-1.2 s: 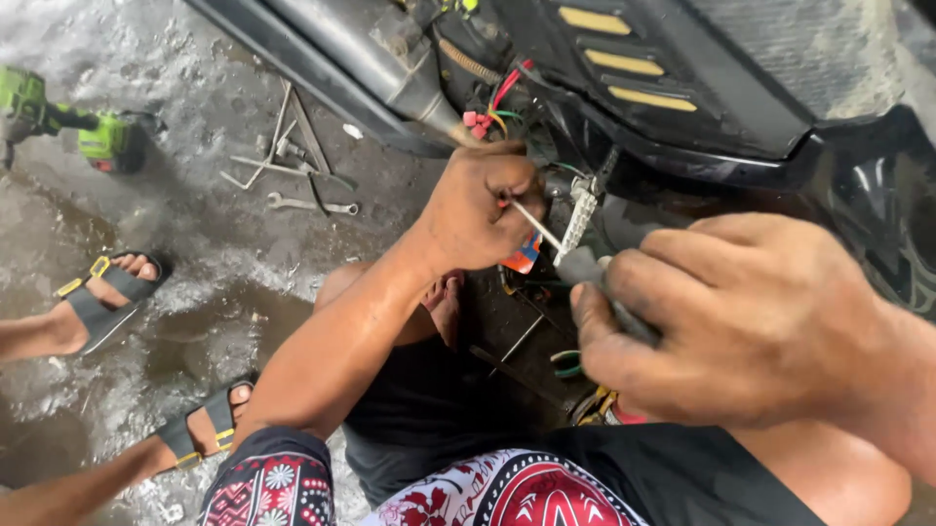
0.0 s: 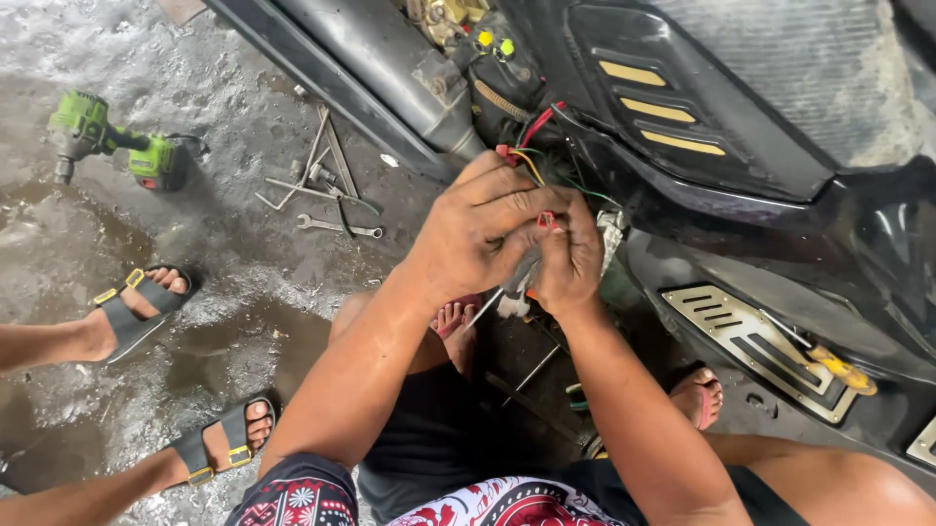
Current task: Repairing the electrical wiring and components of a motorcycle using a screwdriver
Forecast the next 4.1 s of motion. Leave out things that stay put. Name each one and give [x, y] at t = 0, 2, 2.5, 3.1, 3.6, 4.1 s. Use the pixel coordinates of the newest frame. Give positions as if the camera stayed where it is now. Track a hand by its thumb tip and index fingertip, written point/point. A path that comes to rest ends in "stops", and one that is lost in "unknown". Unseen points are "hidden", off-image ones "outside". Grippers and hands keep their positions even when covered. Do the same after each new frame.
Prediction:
gray-handled screwdriver: [507, 286] hidden hidden hidden [485, 309] [485, 309]
starter relay with red terminal caps and wires: [515, 168] [491, 136] [491, 136] [491, 136] [491, 136] [513, 142]
dirty gray rag: hidden hidden [600, 330] [538, 348] [534, 357] [501, 361]
left hand: [556, 230]/[562, 201] [519, 326]/[512, 304] [530, 310]/[520, 307] [515, 274]/[500, 266] [445, 140]/[456, 136] [484, 119]/[485, 135]
right hand: [552, 218]/[526, 204] [583, 323]/[580, 330] [597, 314]/[611, 298] [555, 341]/[560, 341] [540, 346]/[550, 334] [526, 226]/[537, 205]

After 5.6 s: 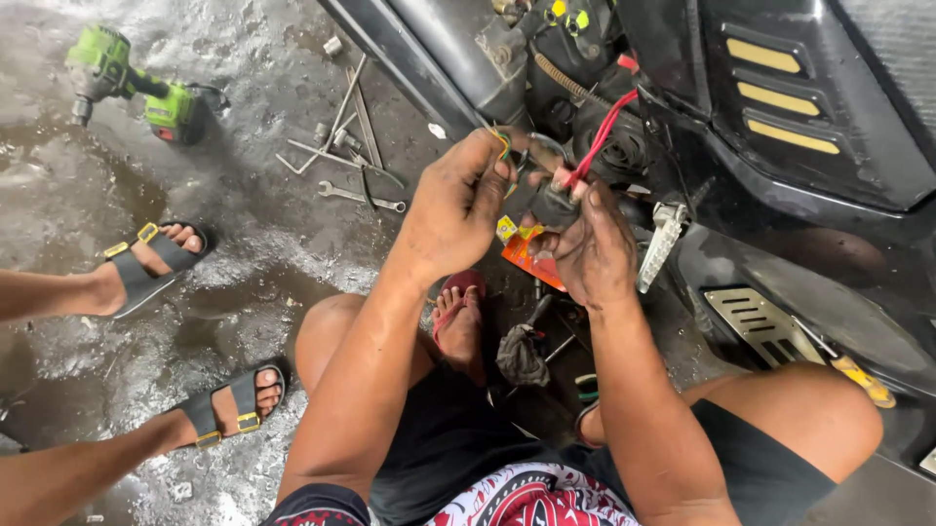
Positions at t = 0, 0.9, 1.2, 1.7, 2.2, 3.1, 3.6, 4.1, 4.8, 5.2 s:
starter relay with red terminal caps and wires: [562, 191] [550, 204] [548, 202] [548, 206] [555, 206] [541, 210] [554, 207] [541, 208] [542, 190] [529, 196]
left hand: [522, 166]/[528, 166] [547, 198]/[553, 177] [539, 193]/[551, 172] [455, 137]/[455, 128] [517, 201]/[521, 196] [503, 212]/[498, 218] [529, 198]/[521, 201] [542, 228]/[540, 172] [537, 215]/[544, 165] [536, 227]/[535, 178]
right hand: [599, 190]/[561, 171] [591, 191]/[552, 200] [587, 198]/[567, 216] [584, 211]/[587, 175] [576, 222]/[572, 180] [565, 227]/[565, 182] [564, 231]/[591, 174] [563, 226]/[570, 204] [592, 191]/[590, 164] [574, 186]/[564, 165]

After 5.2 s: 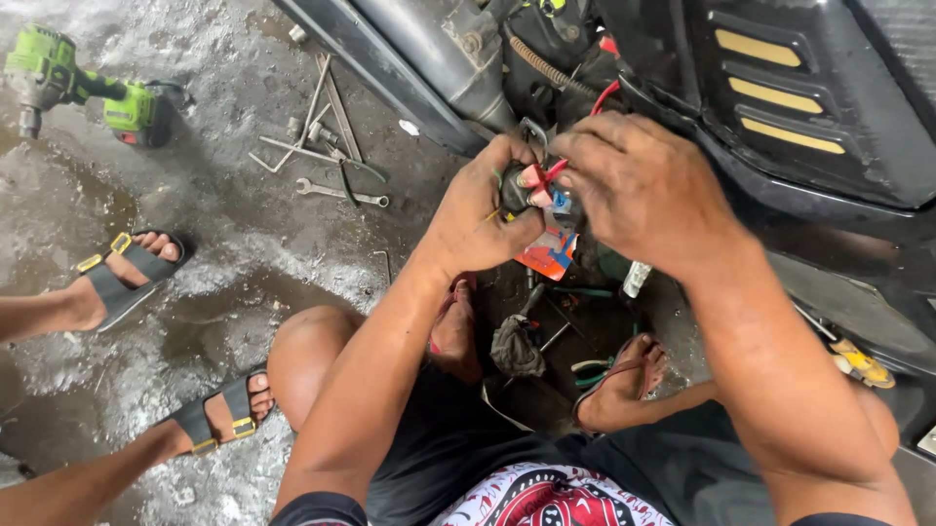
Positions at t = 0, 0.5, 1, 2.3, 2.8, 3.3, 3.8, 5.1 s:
left hand: [535, 218]/[533, 168] [538, 221]/[530, 180] [549, 221]/[533, 181] [450, 147]/[490, 105] [488, 162]/[504, 154] [500, 171]/[499, 165] [503, 192]/[502, 183] [514, 184]/[511, 180]
right hand: [574, 175]/[563, 153] [573, 174]/[569, 163] [572, 165]/[561, 142] [540, 220]/[551, 153] [544, 202]/[552, 147] [542, 197]/[547, 151] [546, 195]/[554, 147] [528, 201]/[533, 160]

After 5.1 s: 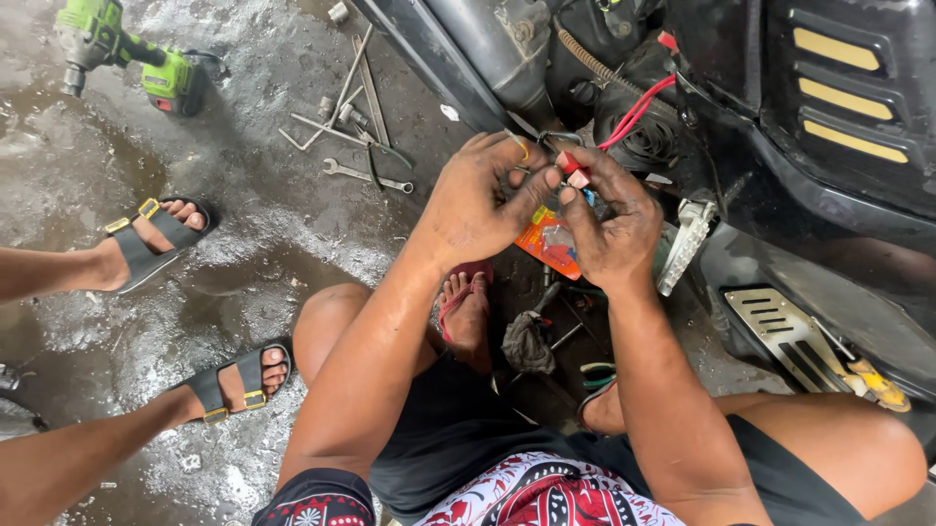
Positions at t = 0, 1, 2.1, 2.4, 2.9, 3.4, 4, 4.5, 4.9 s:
starter relay with red terminal caps and wires: [566, 175] [575, 176] [571, 184] [592, 187] [608, 189] [611, 199] [617, 201] [608, 203] [605, 203]
left hand: [549, 172]/[545, 169] [506, 32]/[505, 44] [511, 62]/[505, 67] [540, 80]/[541, 86] [588, 180]/[593, 172] [584, 179]/[589, 173] [543, 107]/[553, 111] [500, 45]/[502, 48] [507, 65]/[507, 70]
right hand: [559, 192]/[568, 151] [562, 201]/[578, 165] [564, 207]/[576, 170] [585, 210]/[601, 172] [606, 208]/[614, 171] [595, 219]/[627, 179] [603, 206]/[626, 181] [591, 210]/[611, 185] [588, 212]/[612, 186]

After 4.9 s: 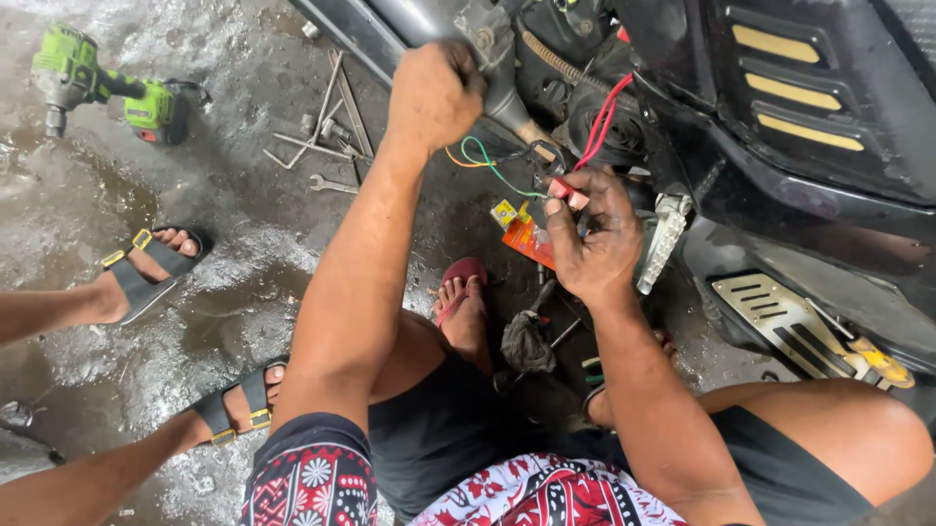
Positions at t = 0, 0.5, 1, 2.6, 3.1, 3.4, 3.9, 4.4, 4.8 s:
starter relay with red terminal caps and wires: [567, 200] [568, 201] [567, 202] [516, 173] [520, 185] [522, 191] [561, 175] [591, 162] [569, 132]
left hand: [466, 77]/[468, 82] [465, 78]/[466, 80] [461, 74]/[460, 72] [550, 192]/[541, 171] unknown
right hand: [552, 210]/[571, 183] [554, 213]/[570, 187] [557, 210]/[570, 184] [590, 306]/[577, 277] [603, 354]/[599, 359] [565, 358]/[569, 361] [562, 350]/[564, 351] [565, 338]/[571, 335] [536, 299]/[539, 290]

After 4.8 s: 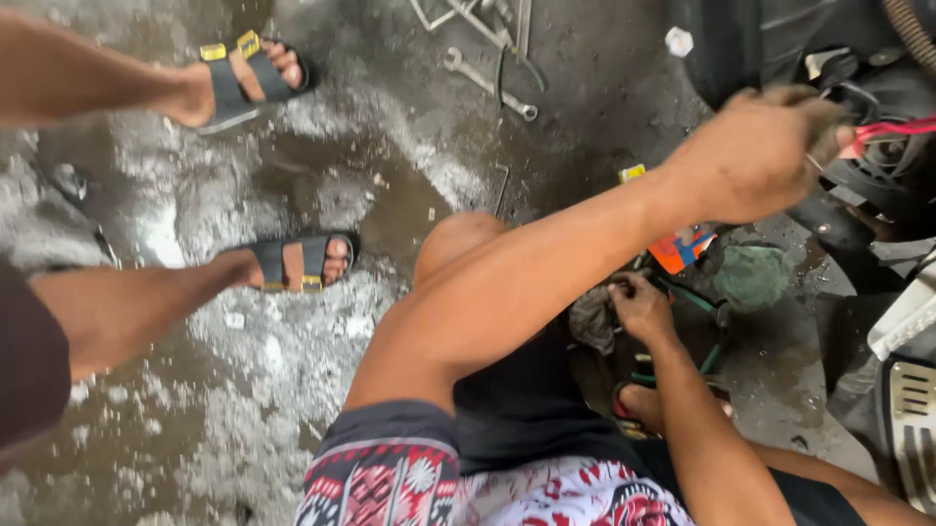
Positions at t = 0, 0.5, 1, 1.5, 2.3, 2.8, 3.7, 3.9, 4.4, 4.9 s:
starter relay with red terminal caps and wires: [834, 142] [816, 140] [798, 138] [777, 136] [768, 116] [785, 88] [850, 182] [844, 194] [828, 198] [820, 183]
T-handle socket wrench: [622, 319] [622, 319] [622, 319] [622, 319] [679, 427] [727, 443] [885, 402] [860, 388] [883, 390] [869, 382]
right hand: [615, 289]/[619, 281] [649, 352]/[648, 353] [559, 329]/[559, 344] [601, 337]/[612, 326] [740, 499]/[739, 493] outside outside outside outside outside

